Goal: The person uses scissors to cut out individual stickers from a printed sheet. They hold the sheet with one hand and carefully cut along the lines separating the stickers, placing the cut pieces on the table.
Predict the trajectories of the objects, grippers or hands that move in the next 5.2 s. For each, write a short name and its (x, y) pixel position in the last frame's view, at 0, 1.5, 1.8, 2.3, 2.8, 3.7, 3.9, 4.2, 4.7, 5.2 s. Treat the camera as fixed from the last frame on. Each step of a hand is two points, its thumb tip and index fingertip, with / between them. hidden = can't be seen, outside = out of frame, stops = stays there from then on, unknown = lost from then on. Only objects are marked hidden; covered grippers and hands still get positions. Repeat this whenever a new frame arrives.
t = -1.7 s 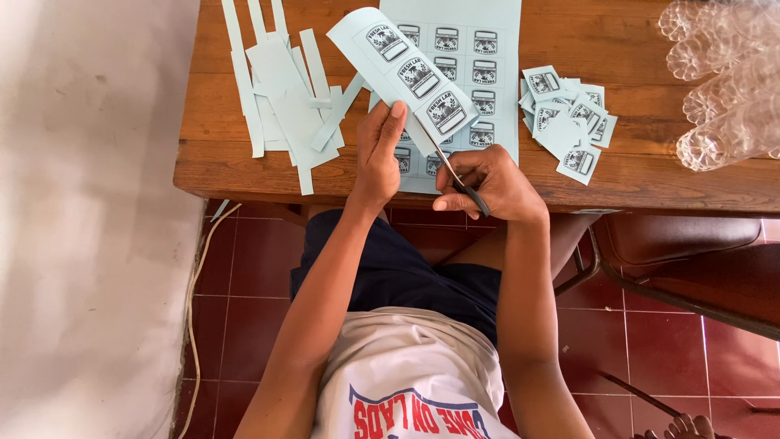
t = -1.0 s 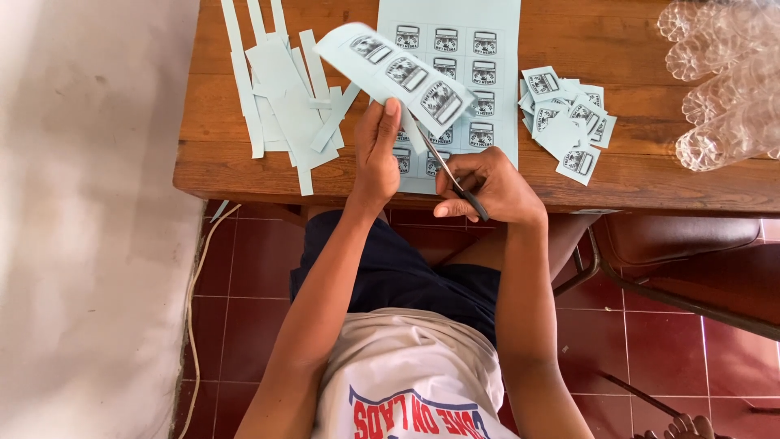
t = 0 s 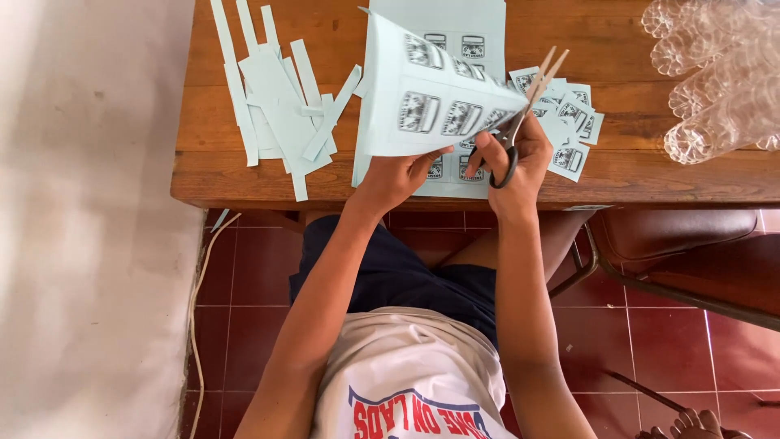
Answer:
black-handled scissors: (517, 126) (460, 158) (446, 171) (412, 186) (383, 170) stops
light blue sheet of large stickers: (429, 95) (282, 86) (268, 74) (269, 71) (257, 76) (269, 84) (270, 84) (271, 84) (264, 89) (264, 88)
left hand: (441, 135)/(458, 123) (264, 118)/(261, 96) (253, 109)/(253, 90) (268, 126)/(271, 108) (236, 117)/(241, 91) (239, 119)/(255, 107) (240, 122)/(258, 115) (238, 120)/(258, 114) (229, 113)/(248, 110) (229, 116)/(250, 116)
right hand: (478, 135)/(490, 122) (430, 173)/(439, 125) (417, 189)/(421, 144) (387, 210)/(386, 178) (360, 198)/(353, 171) (365, 199)/(357, 174) (365, 196)/(357, 174) (365, 197)/(359, 174) stops

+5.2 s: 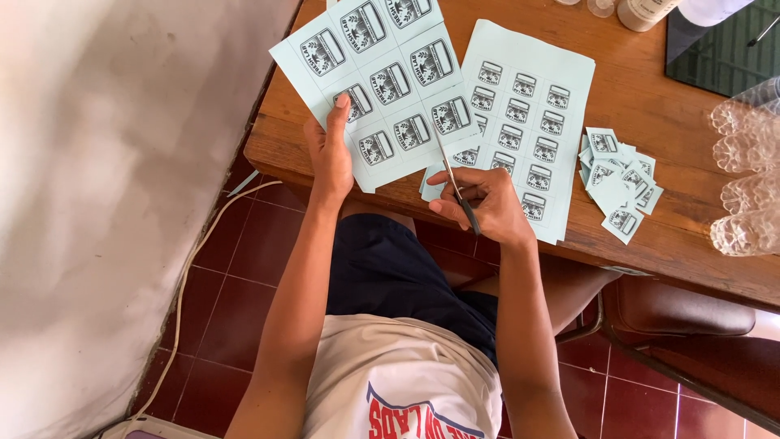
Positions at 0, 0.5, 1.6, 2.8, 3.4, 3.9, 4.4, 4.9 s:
black-handled scissors: (455, 184) (454, 182) (443, 144) (444, 135) (447, 146) (531, 185) (549, 195) (548, 200)
light blue sheet of large stickers: (379, 78) (378, 77) (348, 64) (338, 59) (360, 64) (501, 76) (541, 100) (542, 99)
left hand: (340, 94)/(355, 99) (342, 91)/(357, 98) (348, 89)/(327, 74) (337, 85)/(313, 70) (362, 94)/(340, 82) (493, 105)/(471, 91) (517, 124)/(503, 108) (512, 118)/(497, 101)
right hand: (433, 207)/(432, 186) (431, 205)/(432, 183) (417, 172)/(417, 147) (421, 163)/(418, 132) (424, 177)/(436, 164) (496, 203)/(510, 200) (514, 211)/(520, 209) (516, 212)/(527, 210)

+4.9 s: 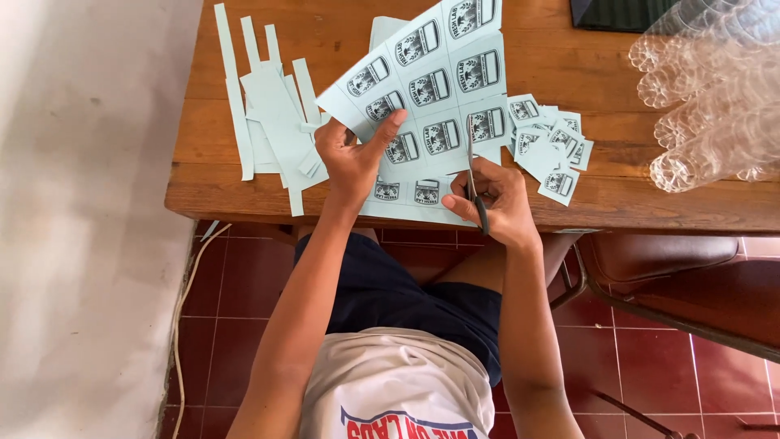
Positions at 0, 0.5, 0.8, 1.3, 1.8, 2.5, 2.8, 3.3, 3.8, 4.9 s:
black-handled scissors: (473, 182) (521, 182) (530, 177) stops
light blue sheet of large stickers: (427, 88) (511, 77) (533, 71) (531, 66) (518, 70) stops
left hand: (403, 113)/(384, 99) (481, 101)/(467, 95) (508, 98)/(492, 92) (490, 91)/(497, 65) (478, 90)/(436, 122) (474, 93)/(438, 123) (475, 93)/(438, 123) (475, 96)/(440, 126) (474, 95)/(441, 125) (474, 97)/(455, 127)
right hand: (444, 201)/(457, 196) (491, 193)/(508, 193) (499, 182)/(513, 183) (501, 177)/(507, 172) (498, 183)/(506, 185) (496, 180)/(501, 173) (496, 180)/(500, 172) (496, 179)/(502, 173) (496, 179)/(501, 172) (496, 185)/(505, 166)

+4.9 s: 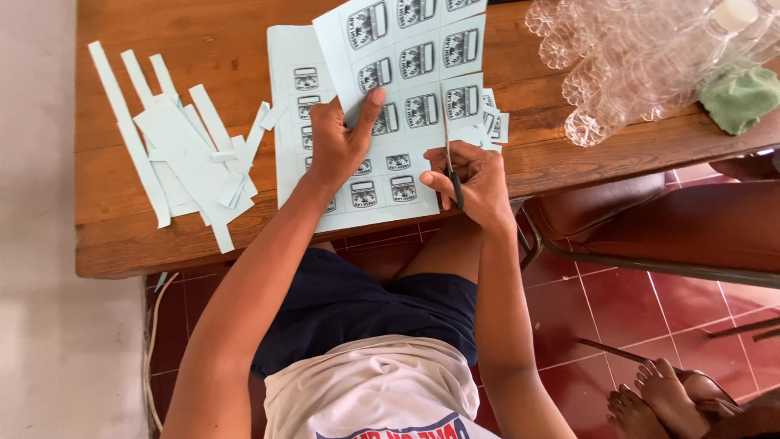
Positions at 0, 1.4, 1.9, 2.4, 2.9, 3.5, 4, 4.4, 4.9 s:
black-handled scissors: (450, 161) (454, 154) (453, 155) (454, 151) (453, 149) (455, 143) stops
light blue sheet of large stickers: (412, 63) (421, 69) (420, 69) (425, 76) (424, 75) (428, 81) (431, 86) stops
left hand: (378, 95)/(369, 128) (386, 104)/(376, 139) (385, 104)/(374, 139) (391, 107)/(376, 143) (391, 107)/(377, 143) (395, 111)/(380, 144) (396, 113)/(382, 144) stops
right hand: (423, 176)/(429, 156) (429, 171)/(440, 165) (427, 174)/(437, 165) (431, 170)/(437, 157) (431, 168)/(437, 154) stops

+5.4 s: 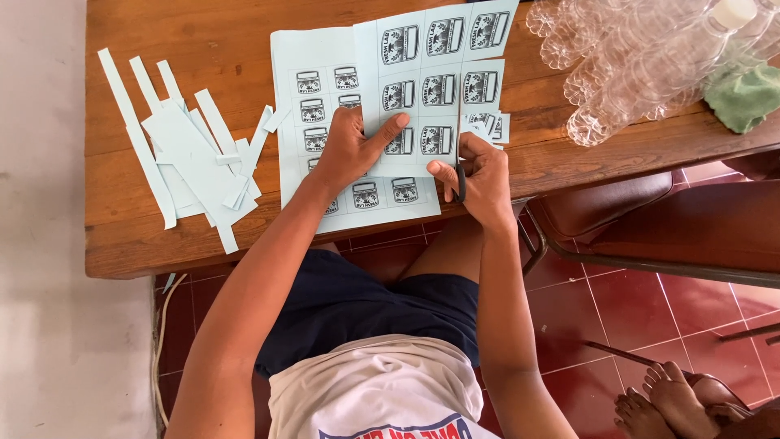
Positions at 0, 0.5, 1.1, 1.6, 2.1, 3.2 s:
left hand: (401, 120)/(383, 149) (413, 119)/(388, 151) (410, 123)/(392, 150) (403, 133)/(382, 152) (385, 106)/(385, 129) (389, 108)/(388, 134)

